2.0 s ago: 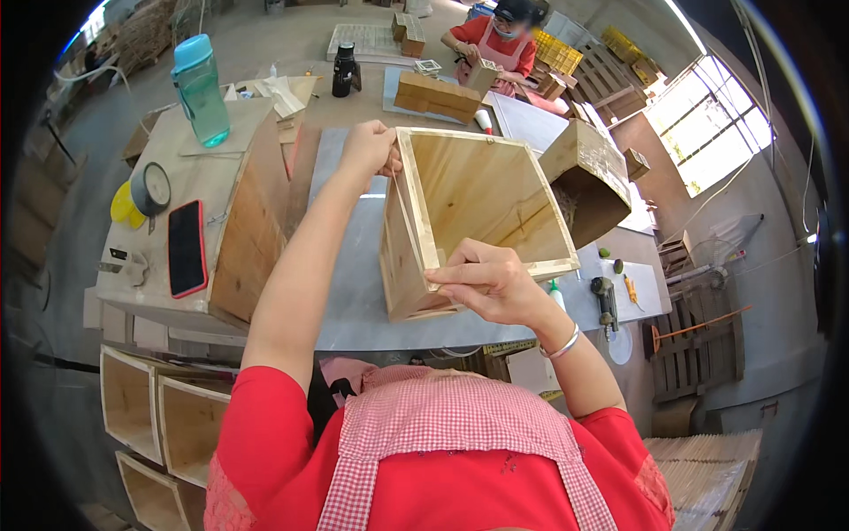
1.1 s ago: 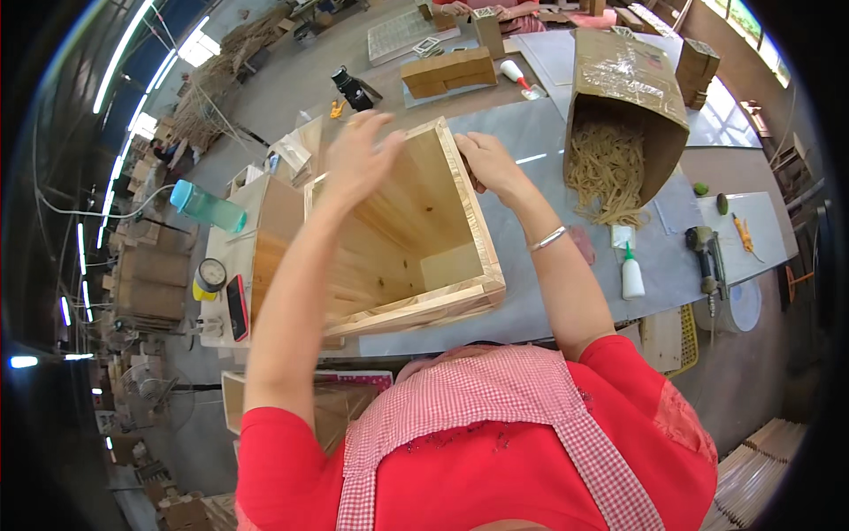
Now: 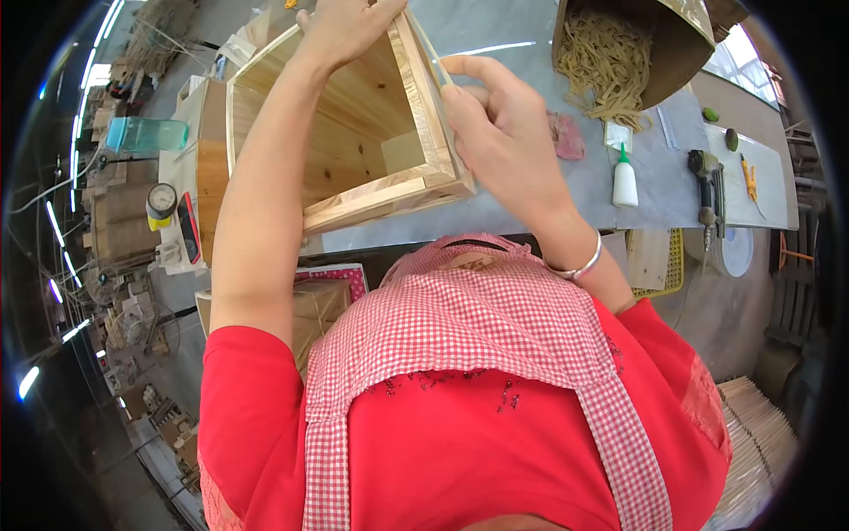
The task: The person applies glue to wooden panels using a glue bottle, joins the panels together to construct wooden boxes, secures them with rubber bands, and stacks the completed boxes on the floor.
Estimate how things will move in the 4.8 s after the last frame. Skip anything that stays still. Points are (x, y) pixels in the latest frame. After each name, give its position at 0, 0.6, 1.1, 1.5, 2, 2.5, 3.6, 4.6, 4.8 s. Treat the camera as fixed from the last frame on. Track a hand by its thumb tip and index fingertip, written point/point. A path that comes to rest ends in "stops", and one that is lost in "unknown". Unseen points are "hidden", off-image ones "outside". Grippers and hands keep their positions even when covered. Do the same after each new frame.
open wooden box: (348, 133) (324, 114) (317, 119) (383, 99) (274, 368) (319, 444) (330, 390) (293, 363) (309, 385)
left hand: outside (477, 68)/(461, 14) (470, 105)/(470, 51) (266, 133)/(272, 137) (263, 432)/(251, 422) (342, 471)/(336, 466) (329, 420)/(326, 420) (283, 387)/(265, 388) (290, 393)/(275, 391)
right hand: (451, 101)/(445, 86) (438, 173)/(449, 130) (443, 173)/(445, 128) (425, 36)/(424, 25) (217, 355)/(189, 314) (296, 427)/(274, 422) (287, 284)/(294, 279) (272, 292)/(275, 281) (270, 301)/(253, 281)

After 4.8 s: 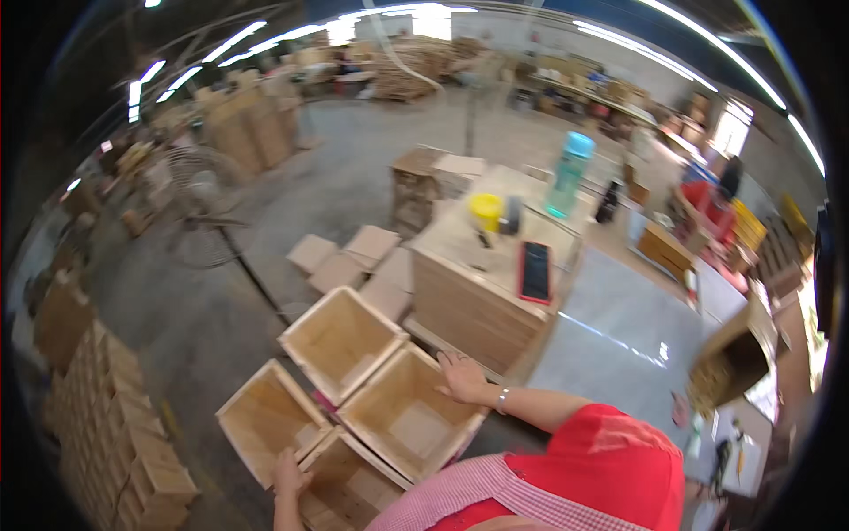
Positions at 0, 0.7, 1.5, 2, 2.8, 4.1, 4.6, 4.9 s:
open wooden box: (348, 485) (349, 505) outside outside (193, 500) (146, 393) stops
open wooden box: (272, 421) (255, 445) outside outside outside (144, 412) stops
open wooden box: (415, 412) (415, 416) (251, 529) (155, 439) (124, 345) (131, 361) (129, 357) (126, 357)
open wooden box: (342, 345) (344, 346) (185, 441) (128, 368) (108, 302) (111, 333) stops
left hand: (311, 473)/(293, 454) (297, 493)/(286, 482) outside outside (185, 504)/(191, 513) (143, 376)/(146, 380) (143, 356)/(145, 357) (141, 348)/(145, 349)
right hand: (437, 390)/(438, 360) (389, 386)/(383, 379) (244, 453)/(243, 440) (159, 401)/(161, 390) (124, 325)/(127, 320) (123, 326)/(126, 318) (138, 328)/(140, 327) (138, 319)/(143, 321)

